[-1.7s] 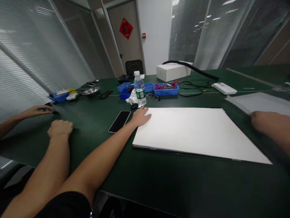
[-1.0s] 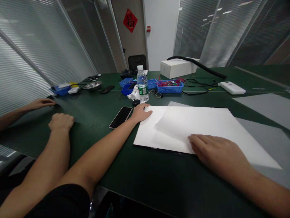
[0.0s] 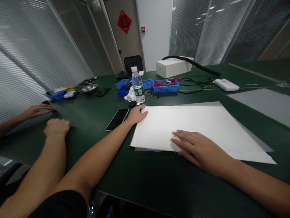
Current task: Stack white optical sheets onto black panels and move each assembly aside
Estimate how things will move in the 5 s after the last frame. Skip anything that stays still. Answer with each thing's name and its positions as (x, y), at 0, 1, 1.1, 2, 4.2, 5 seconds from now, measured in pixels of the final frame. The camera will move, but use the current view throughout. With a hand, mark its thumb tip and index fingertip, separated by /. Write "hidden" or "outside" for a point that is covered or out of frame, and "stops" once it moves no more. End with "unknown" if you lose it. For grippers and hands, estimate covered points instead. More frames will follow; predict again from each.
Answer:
translucent optical sheet: (266, 104) (266, 104) (266, 104) (266, 104) (251, 120) (194, 129)
right hand: (181, 151)/(172, 141) (182, 152)/(172, 143) (183, 152)/(171, 144) (187, 152)/(178, 137) (231, 123)/(235, 126) (184, 154)/(175, 146)

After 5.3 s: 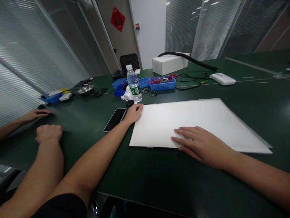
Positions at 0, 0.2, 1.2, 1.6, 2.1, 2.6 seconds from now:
black flat panel: hidden hidden hidden hidden (192, 138) (193, 124)
translucent optical sheet: (190, 124) (190, 124) (189, 124) (189, 124) (191, 119) (196, 107)
left hand: (142, 107)/(144, 106) (141, 109)/(143, 106) (140, 110)/(144, 106) (141, 110)/(144, 107) (138, 112)/(144, 107) (145, 114)/(147, 108)
right hand: (182, 147)/(173, 139) (182, 148)/(171, 139) (182, 151)/(173, 134) (184, 148)/(175, 144) (200, 146)/(186, 145) (217, 121)/(210, 116)

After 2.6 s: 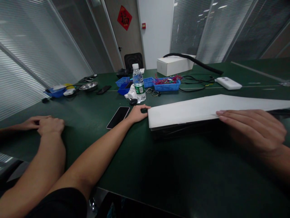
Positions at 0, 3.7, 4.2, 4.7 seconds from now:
black flat panel: (199, 126) hidden (187, 122) (187, 122)
translucent optical sheet: (204, 110) (265, 104) (265, 104) (242, 112)
left hand: (149, 114)/(151, 108) (143, 103)/(146, 106) (144, 108)/(147, 108) (151, 113)/(149, 106)

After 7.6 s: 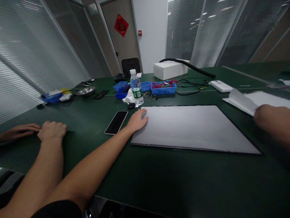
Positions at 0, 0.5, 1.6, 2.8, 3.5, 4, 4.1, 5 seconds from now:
opaque white sheet: hidden (265, 107) (265, 107) (265, 107) (265, 107) (265, 107) (268, 105) (216, 126)
translucent optical sheet: (238, 114) (208, 130) (188, 128) hidden hidden hidden hidden hidden
translucent optical sheet: (270, 101) (270, 101) (270, 101) (212, 124) (193, 125) (188, 126) stops

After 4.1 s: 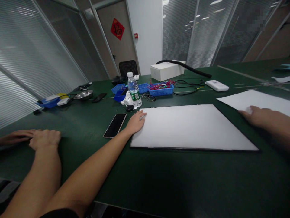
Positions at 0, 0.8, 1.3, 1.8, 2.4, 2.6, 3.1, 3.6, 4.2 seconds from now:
black flat panel: hidden hidden hidden hidden hidden hidden hidden (190, 140) (194, 128)
opaque white sheet: (259, 103) (209, 126) (199, 126) (187, 126) (186, 126) (186, 126) (185, 125) (187, 122) (195, 113)
right hand: (240, 108)/(252, 111) (183, 146)/(181, 143) (222, 113)/(234, 116) (210, 118)/(221, 122) (206, 120)/(213, 120) (206, 119)/(210, 115) (192, 151)/(179, 138) (202, 149)/(194, 149) (216, 130)/(212, 130)

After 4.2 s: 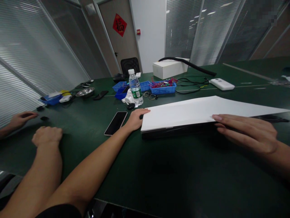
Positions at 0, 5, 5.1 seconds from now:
black flat panel: (197, 128) (189, 130) (189, 130)
opaque white sheet: (199, 113) hidden (264, 98)

